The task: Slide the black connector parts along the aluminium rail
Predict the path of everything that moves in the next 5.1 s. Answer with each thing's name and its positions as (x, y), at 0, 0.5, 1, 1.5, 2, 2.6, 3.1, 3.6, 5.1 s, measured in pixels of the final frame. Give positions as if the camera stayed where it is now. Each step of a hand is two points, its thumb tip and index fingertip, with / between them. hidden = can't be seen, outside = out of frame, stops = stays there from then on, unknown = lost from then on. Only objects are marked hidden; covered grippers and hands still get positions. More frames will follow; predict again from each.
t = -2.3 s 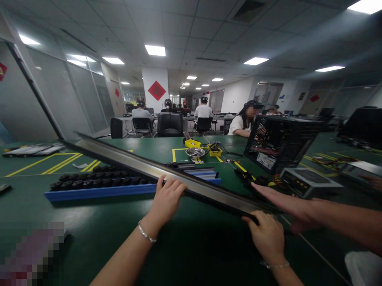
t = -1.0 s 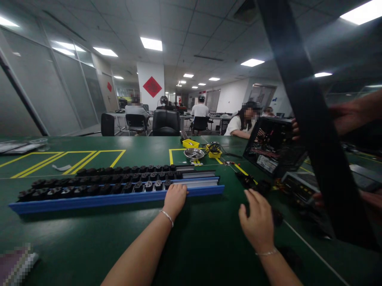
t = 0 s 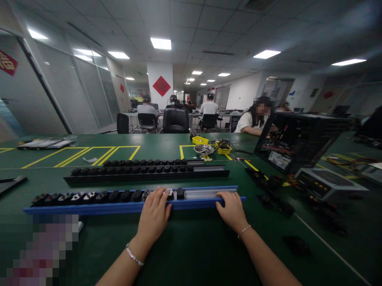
blue aluminium rail: (138, 205) (135, 201) (133, 198) (132, 195) (129, 196) stops
black socket connector: (180, 193) (179, 188) (174, 187) (171, 186) (174, 189) (174, 188) (180, 188) (180, 188) (187, 187)
left hand: (170, 205)/(171, 192) (163, 200)/(164, 186) (158, 199)/(161, 186) (157, 206)/(158, 189) (162, 213)/(168, 196) (162, 211)/(168, 195) stops
right hand: (217, 202)/(215, 197) (178, 192)/(181, 185) (172, 190)/(175, 183) (169, 191)/(173, 184) (172, 190)/(175, 190) (172, 190)/(176, 190) (178, 189)/(181, 190) (178, 188)/(182, 190) (186, 188)/(189, 184)

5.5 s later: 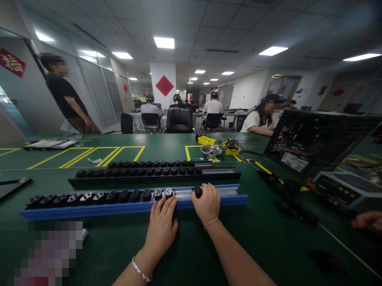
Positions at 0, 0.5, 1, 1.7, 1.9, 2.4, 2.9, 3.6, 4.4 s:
black socket connector: (198, 191) (204, 191) (208, 191) (211, 190) (211, 191) (212, 191) (214, 190) (218, 190) (221, 190)
right hand: (198, 192)/(200, 188) (202, 191)/(205, 188) (207, 191)/(210, 188) (209, 191)/(211, 189) (209, 191)/(211, 189) (209, 191)/(211, 190) (212, 191)/(214, 190) (215, 190)/(217, 189) (219, 190)/(220, 189)

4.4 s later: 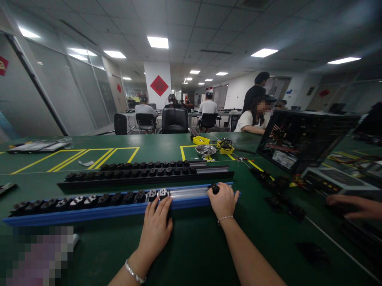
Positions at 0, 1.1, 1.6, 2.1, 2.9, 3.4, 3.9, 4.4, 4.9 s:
black socket connector: (215, 188) (223, 188) (226, 188) (229, 187) (234, 187) (239, 187) (244, 187) (252, 190) (252, 190)
left hand: (166, 217)/(172, 198) (167, 217)/(172, 198) (167, 217)/(172, 198) (166, 217)/(172, 199) (166, 217)/(172, 199) (166, 217)/(172, 198) (166, 216)/(172, 199) (165, 216)/(172, 199) (162, 213)/(160, 199)
right hand: (213, 189)/(214, 187) (221, 189)/(223, 186) (222, 188)/(225, 187) (226, 187)/(228, 187) (229, 187)/(232, 186) (233, 187)/(236, 184) (240, 187)/(242, 185) (251, 192)/(255, 188) (257, 191)/(257, 182)

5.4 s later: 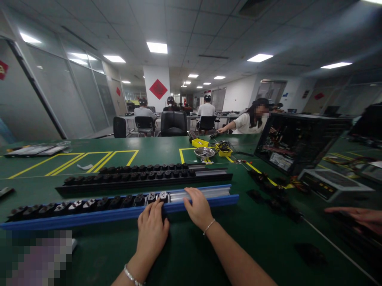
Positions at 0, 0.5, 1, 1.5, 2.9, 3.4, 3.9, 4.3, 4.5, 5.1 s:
black socket connector: (163, 195) (167, 195) (169, 194) (173, 195) (180, 195) (183, 194) (185, 194) (189, 194) (190, 194) (193, 193)
right hand: (186, 198)/(184, 189) (167, 201)/(170, 193) (168, 198)/(171, 193) (172, 198)/(174, 192) (180, 197)/(182, 191) (183, 197)/(185, 191) (183, 195)/(186, 191) (188, 195)/(190, 190) (188, 195)/(191, 191) (192, 194)/(194, 190)

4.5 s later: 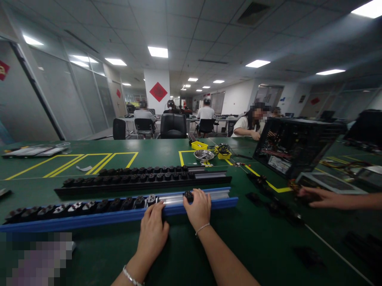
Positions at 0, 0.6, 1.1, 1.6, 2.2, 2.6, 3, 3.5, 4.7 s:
black socket connector: (189, 196) (193, 196) (195, 196) (197, 195) (198, 196) (203, 196) (205, 194) (208, 194) (215, 194)
right hand: (187, 197)/(190, 193) (191, 197)/(194, 193) (193, 197)/(196, 193) (195, 196)/(198, 193) (196, 197)/(199, 194) (200, 196)/(203, 192) (202, 195)/(205, 192) (206, 195)/(208, 192) (212, 194)/(215, 191)

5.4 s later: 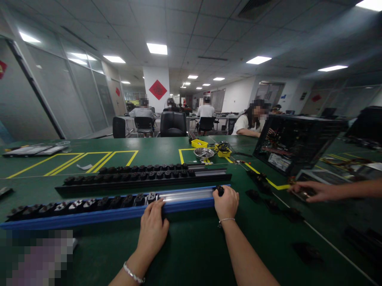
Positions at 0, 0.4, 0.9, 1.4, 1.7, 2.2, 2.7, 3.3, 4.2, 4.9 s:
black socket connector: (220, 191) (224, 190) (227, 190) (231, 190) (231, 189) (232, 189) (242, 189) (248, 190) (253, 190) (253, 190)
left hand: (162, 218)/(165, 202) (162, 218)/(165, 202) (161, 217)/(165, 202) (162, 217)/(165, 202) (161, 218)/(165, 202) (161, 217)/(165, 202) (161, 218)/(165, 202) (161, 216)/(164, 202) (146, 210)/(147, 204) (146, 207)/(146, 204)
right hand: (218, 191)/(220, 188) (221, 190)/(224, 187) (224, 190)/(227, 187) (228, 189)/(230, 186) (227, 189)/(230, 187) (229, 190)/(232, 187) (238, 189)/(241, 187) (246, 191)/(250, 187) (189, 195)/(186, 189) (150, 201)/(155, 196)

